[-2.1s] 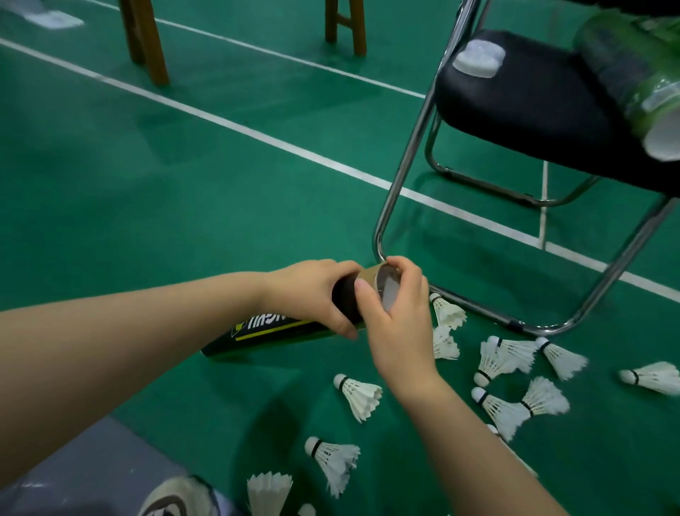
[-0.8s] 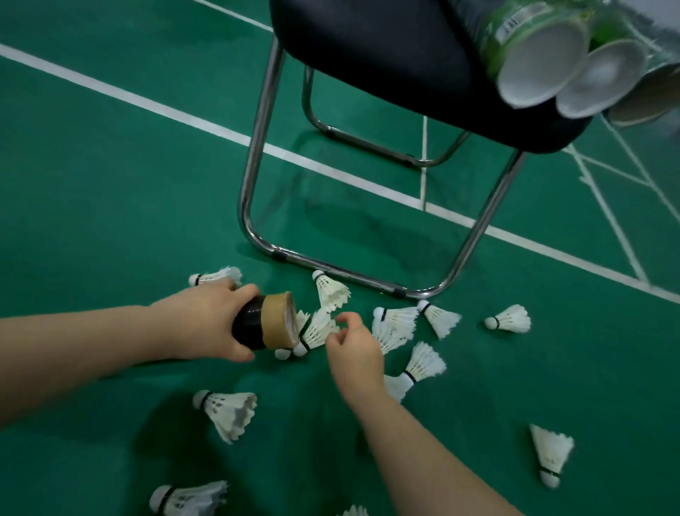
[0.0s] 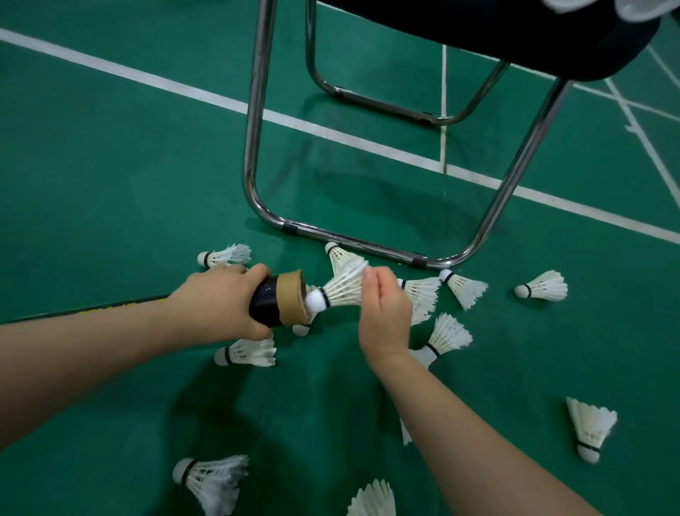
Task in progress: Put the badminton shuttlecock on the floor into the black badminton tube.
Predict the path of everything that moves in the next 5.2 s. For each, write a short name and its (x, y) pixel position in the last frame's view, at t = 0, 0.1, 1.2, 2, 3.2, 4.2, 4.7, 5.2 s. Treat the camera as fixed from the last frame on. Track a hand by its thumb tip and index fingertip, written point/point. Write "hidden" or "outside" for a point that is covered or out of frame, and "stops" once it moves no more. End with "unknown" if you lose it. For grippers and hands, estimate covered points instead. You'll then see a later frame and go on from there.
black badminton tube: (159, 316) (153, 318) outside (70, 330) (245, 308) (222, 324) (235, 320) (224, 307)
white shuttlecock: (340, 289) (309, 293) hidden hidden hidden hidden hidden hidden
white shuttlecock: (225, 256) (225, 256) (225, 256) (245, 263) hidden hidden hidden hidden
white shuttlecock: (420, 290) (420, 290) (420, 290) (420, 290) (420, 290) (420, 290) (420, 277) (413, 277)
left hand: (274, 329)/(265, 287) (272, 334)/(264, 288) (144, 315)/(125, 277) (206, 310)/(187, 270) (350, 323)/(335, 281) (345, 347)/(337, 296) (348, 337)/(337, 288) (346, 315)/(331, 272)
right hand: (366, 266)/(358, 293) (320, 278)/(317, 306) (211, 277)/(203, 264) (248, 259)/(251, 248) (417, 313)/(425, 301) (349, 290)/(324, 312) (438, 282)/(428, 290) (430, 271)/(434, 276)

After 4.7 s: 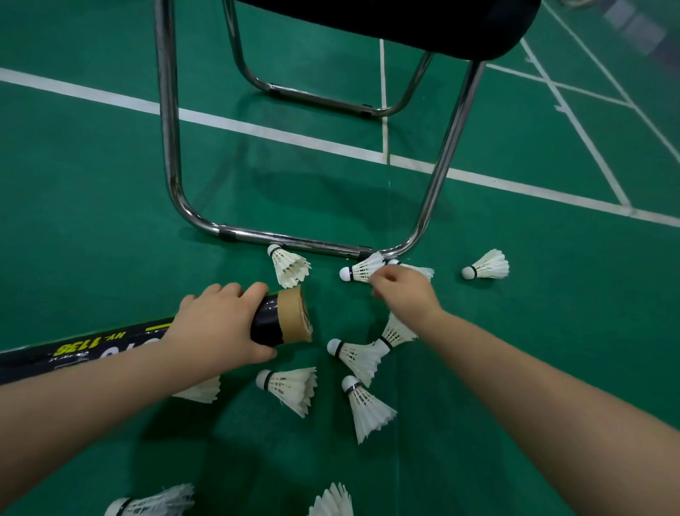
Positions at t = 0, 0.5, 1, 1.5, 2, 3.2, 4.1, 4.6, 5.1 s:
black badminton tube: (149, 343) (137, 329) (140, 318) (141, 321) (201, 309) (256, 295) (238, 305) (193, 335) (155, 414)
white shuttlecock: (363, 270) (362, 271) (351, 253) (337, 279) hidden hidden hidden hidden hidden
white shuttlecock: (416, 272) (416, 272) (416, 272) (416, 272) (416, 272) (405, 273) (384, 275) hidden hidden
left hand: (282, 343)/(268, 293) (281, 320)/(263, 276) (278, 304)/(260, 265) (280, 316)/(262, 270) (330, 326)/(321, 275) (372, 307)/(353, 263) (355, 322)/(343, 257) (346, 354)/(333, 285) (320, 380)/(294, 336)
right hand: (374, 275)/(366, 284) (373, 263)/(378, 268) (371, 243)/(363, 252) (355, 267)/(345, 265) (361, 340)/(327, 324) (414, 274)/(410, 278) (389, 267)/(376, 288) (358, 357)/(325, 343) (411, 312)/(415, 301)

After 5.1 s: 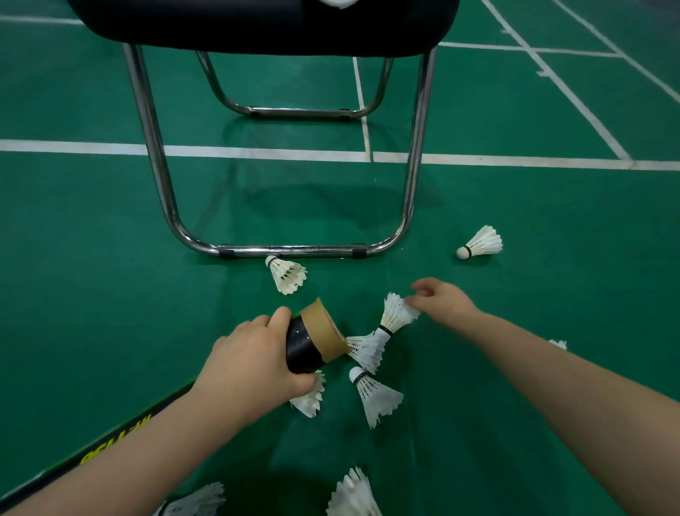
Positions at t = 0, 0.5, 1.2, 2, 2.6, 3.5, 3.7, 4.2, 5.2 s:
black badminton tube: (175, 415) (187, 417) (209, 411) (199, 423) (183, 428) (199, 433) (199, 434) (191, 463) (176, 508)
white shuttlecock: (395, 316) (391, 281) (333, 311) hidden hidden hidden hidden hidden hidden
white shuttlecock: (365, 349) (365, 349) (365, 349) (365, 349) (361, 322) hidden hidden hidden hidden
left hand: (319, 369)/(290, 334) (318, 376)/(287, 344) (330, 366)/(295, 333) (317, 371)/(284, 342) (310, 376)/(278, 344) (340, 382)/(307, 341) (344, 405)/(313, 362) (340, 417)/(314, 373) (348, 462)/(323, 411)
right hand: (406, 298)/(410, 288) (395, 269)/(395, 268) (321, 306)/(318, 327) (369, 361)/(394, 335) (371, 312)/(366, 321) (329, 392)/(312, 385) (324, 409)/(311, 407) (391, 419)/(381, 417) (386, 411)/(385, 409)

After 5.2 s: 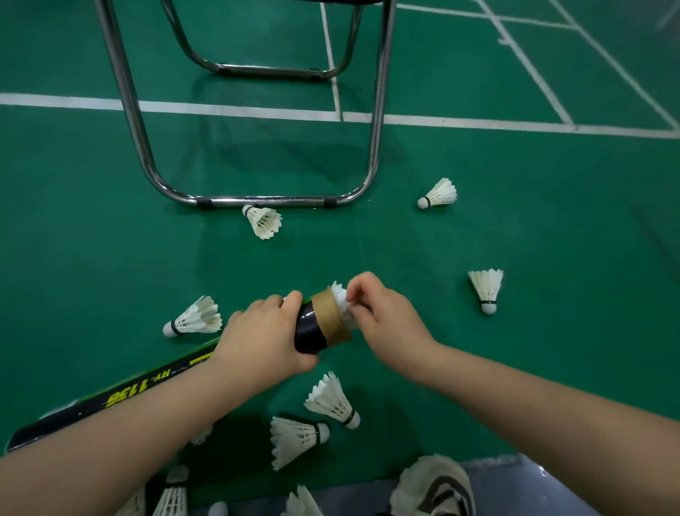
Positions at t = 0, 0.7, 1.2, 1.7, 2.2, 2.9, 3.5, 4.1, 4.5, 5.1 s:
black badminton tube: (181, 378) (187, 393) (170, 412) (118, 485) (72, 506) (60, 502) (72, 485) (86, 491) (88, 493) (84, 498)
white shuttlecock: (342, 303) (370, 343) hidden hidden hidden hidden hidden hidden hidden hidden
white shuttlecock: (302, 503) (302, 503) (302, 503) (302, 503) (302, 503) outside (294, 349) stops
white shuttlecock: hidden hidden hidden outside outside outside outside (296, 461) (302, 365) (291, 396)
left hand: (320, 347)/(299, 310) (333, 369)/(311, 316) (333, 383)/(313, 328) (272, 427)/(240, 384) (240, 448)/(208, 404) (231, 438)/(200, 391) (231, 428)/(199, 385) (246, 440)/(214, 392) (247, 437)/(216, 393) (249, 446)/(223, 400)
right hand: (348, 302)/(347, 297) (369, 309)/(357, 325) (340, 391)/(312, 375) (330, 362)/(322, 362) (301, 434)/(268, 418) (302, 506)/(295, 498) outside/(307, 490) (303, 440)/(294, 434) (321, 356)/(313, 347) (296, 392)/(284, 381)

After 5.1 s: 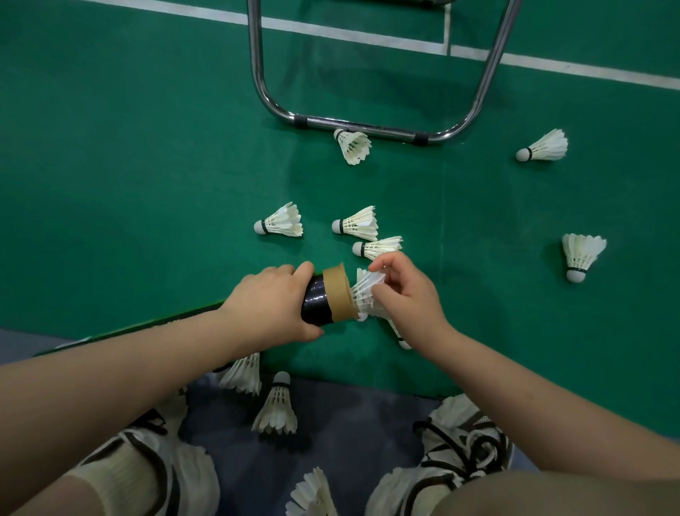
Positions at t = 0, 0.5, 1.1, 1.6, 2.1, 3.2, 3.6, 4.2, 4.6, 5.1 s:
black badminton tube: (202, 321) (167, 314) (179, 314) (177, 318) (175, 318) (177, 320) (194, 317) (77, 281) (34, 309) (34, 331)
white shuttlecock: (368, 293) (378, 323) (368, 450) (361, 444) (360, 364) (378, 275) hidden hidden hidden hidden
left hand: (324, 325)/(307, 283) (305, 318)/(290, 277) (312, 320)/(298, 280) (313, 323)/(300, 282) (313, 324)/(300, 281) (315, 324)/(301, 283) (331, 327)/(316, 281) (217, 309)/(213, 257) (182, 316)/(173, 264) (173, 327)/(165, 281)
right hand: (375, 288)/(367, 274) (399, 321)/(394, 317) (381, 464)/(358, 427) (367, 466)/(353, 452) (366, 357)/(356, 360) (402, 270)/(406, 254) (336, 316)/(316, 304) (302, 285)/(290, 281) (294, 350)/(277, 349) (257, 290)/(276, 300)

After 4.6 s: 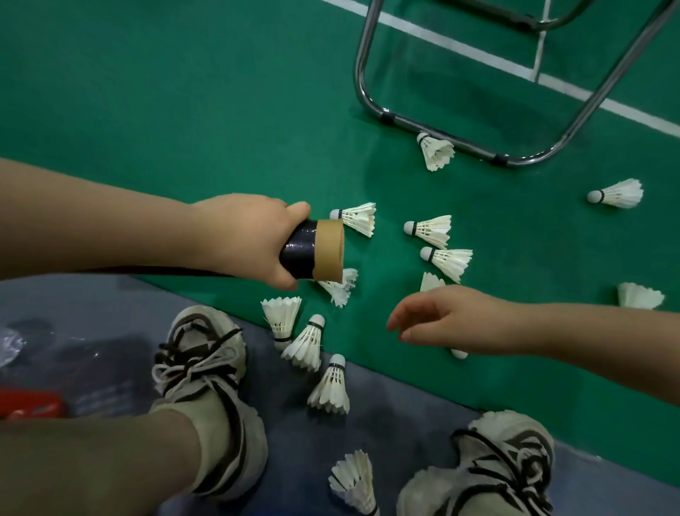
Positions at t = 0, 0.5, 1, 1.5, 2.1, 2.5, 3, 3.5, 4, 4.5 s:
black badminton tube: (175, 250) (155, 269) (157, 266) (182, 263) (224, 289) (219, 313) (242, 292) (255, 297) (260, 301) (267, 280)
white shuttlecock: (339, 286) (332, 285) (348, 213) hidden hidden hidden hidden hidden hidden hidden
white shuttlecock: (355, 483) (355, 483) (355, 483) (355, 483) (355, 483) (355, 483) (355, 483) (355, 483) (353, 495) (383, 404)
left hand: (296, 285)/(294, 234) (273, 292)/(270, 248) (286, 270)/(273, 225) (312, 279)/(302, 229) (346, 322)/(344, 266) (347, 356)/(350, 296) (357, 331)/(357, 272) (369, 338)/(366, 282) (376, 346)/(377, 288) (389, 315)/(382, 257)
right hand: (397, 339)/(384, 336) (332, 272)/(344, 286) (356, 209)/(357, 214) (337, 200)/(325, 246) (342, 297)/(328, 288) (353, 327)/(337, 318) (426, 267)/(423, 291) (363, 374)/(361, 383) (348, 489)/(344, 471) (379, 372)/(379, 376)

